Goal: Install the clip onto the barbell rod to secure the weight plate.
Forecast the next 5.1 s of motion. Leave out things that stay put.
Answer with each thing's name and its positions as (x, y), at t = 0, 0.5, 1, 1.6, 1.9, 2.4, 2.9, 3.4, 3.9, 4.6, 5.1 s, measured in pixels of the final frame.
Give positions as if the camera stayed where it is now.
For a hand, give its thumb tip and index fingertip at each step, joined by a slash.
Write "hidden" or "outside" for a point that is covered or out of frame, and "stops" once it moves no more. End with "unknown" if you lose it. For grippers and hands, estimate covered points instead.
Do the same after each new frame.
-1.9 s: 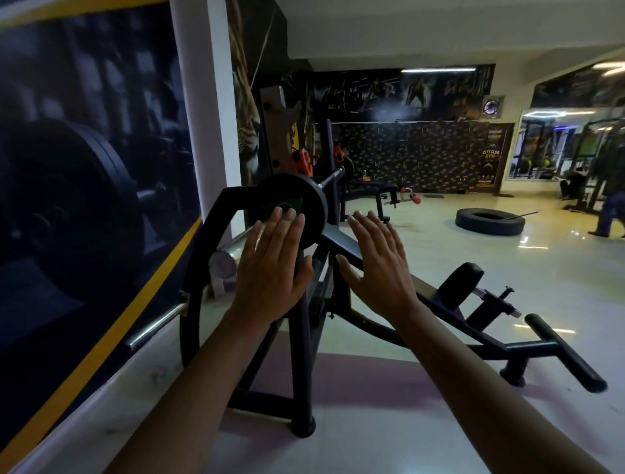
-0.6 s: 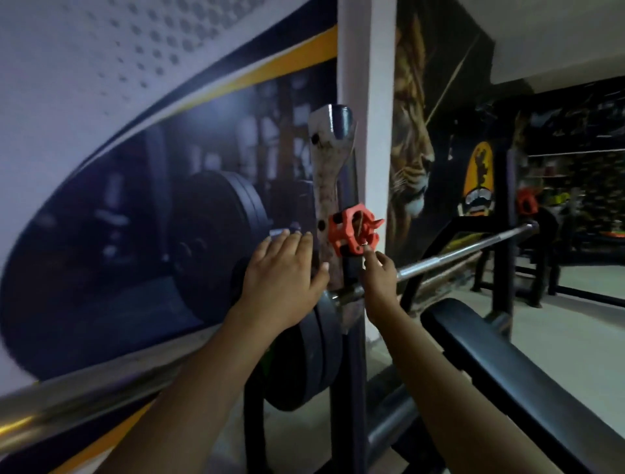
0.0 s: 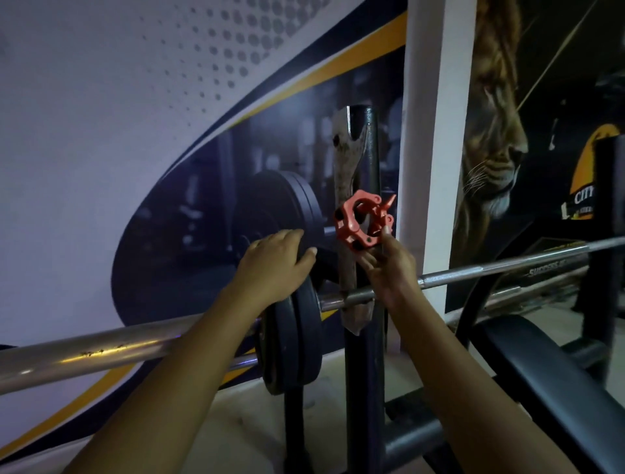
red barbell collar clip: (364, 220) (283, 233) outside outside outside (141, 324) (180, 304) (168, 305) (144, 304) stops
left hand: (315, 246)/(302, 224) (261, 199)/(269, 223) outside outside (17, 352)/(52, 334) (182, 309)/(203, 309) (232, 300)/(244, 292) (235, 298)/(247, 280) (234, 281)/(251, 246) (202, 288)/(226, 253) (62, 277)/(99, 223)
right hand: (379, 231)/(368, 233) (312, 233)/(305, 234) outside outside outside (179, 336)/(210, 316) (215, 277)/(275, 308) (243, 295)/(262, 302) (233, 354)/(258, 306) (221, 351)/(235, 313) (84, 305)/(74, 252)

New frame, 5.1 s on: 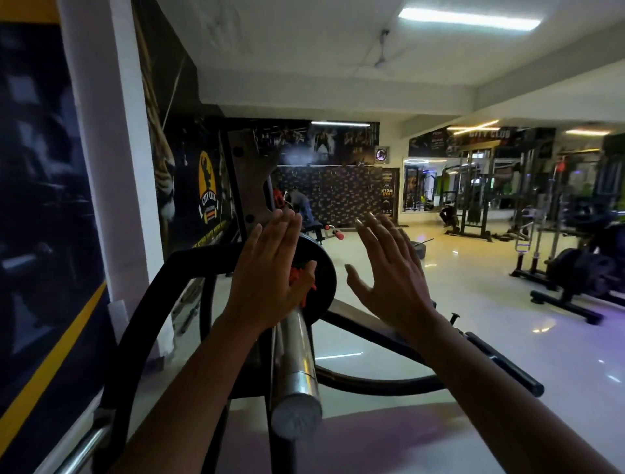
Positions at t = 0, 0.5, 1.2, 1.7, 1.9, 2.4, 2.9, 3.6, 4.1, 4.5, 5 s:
left hand: (314, 260)/(297, 213) (499, 350)/(454, 258) outside outside outside outside outside/(615, 315) (584, 289)/(573, 280) (534, 270)/(525, 263) (496, 258)/(488, 252) (450, 248)/(442, 244)
right hand: (347, 264)/(362, 221) (551, 343)/(576, 266) outside outside outside outside outside (601, 293)/(601, 285) (544, 271)/(542, 265) (503, 257)/(499, 253) (453, 248)/(448, 244)

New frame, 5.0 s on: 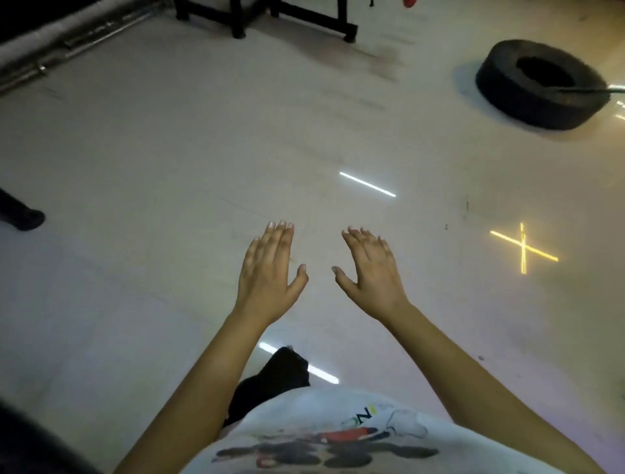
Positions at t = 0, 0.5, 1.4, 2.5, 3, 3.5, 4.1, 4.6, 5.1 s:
left hand: (300, 266)/(287, 225) (211, 115)/(191, 92) outside outside outside outside outside outside outside
right hand: (336, 265)/(346, 232) (241, 114)/(241, 90) outside outside outside outside outside outside outside

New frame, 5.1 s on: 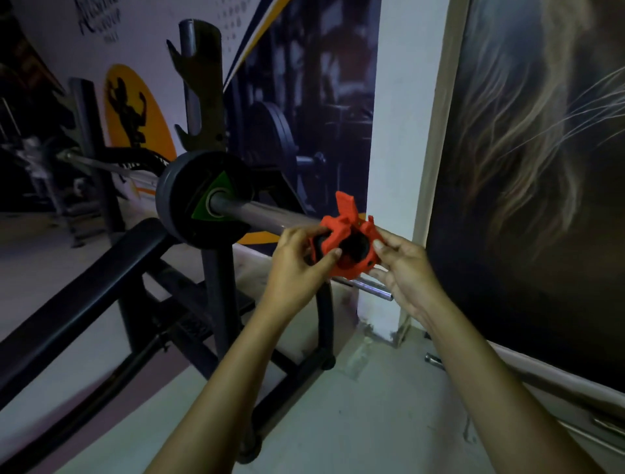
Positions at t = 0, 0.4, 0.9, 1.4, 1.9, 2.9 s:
red barbell collar clip: (346, 245) (301, 225) (236, 202) (224, 204) (232, 197) (231, 202)
left hand: (338, 249)/(329, 228) (297, 221)/(278, 203) (225, 200)/(205, 192) (218, 200)/(201, 194) (224, 179)/(204, 153) (223, 181)/(203, 157)
right hand: (373, 240)/(363, 223) (322, 223)/(310, 219) (251, 197)/(245, 195) (220, 172)/(232, 188) (242, 181)/(233, 173) (250, 213)/(244, 180)

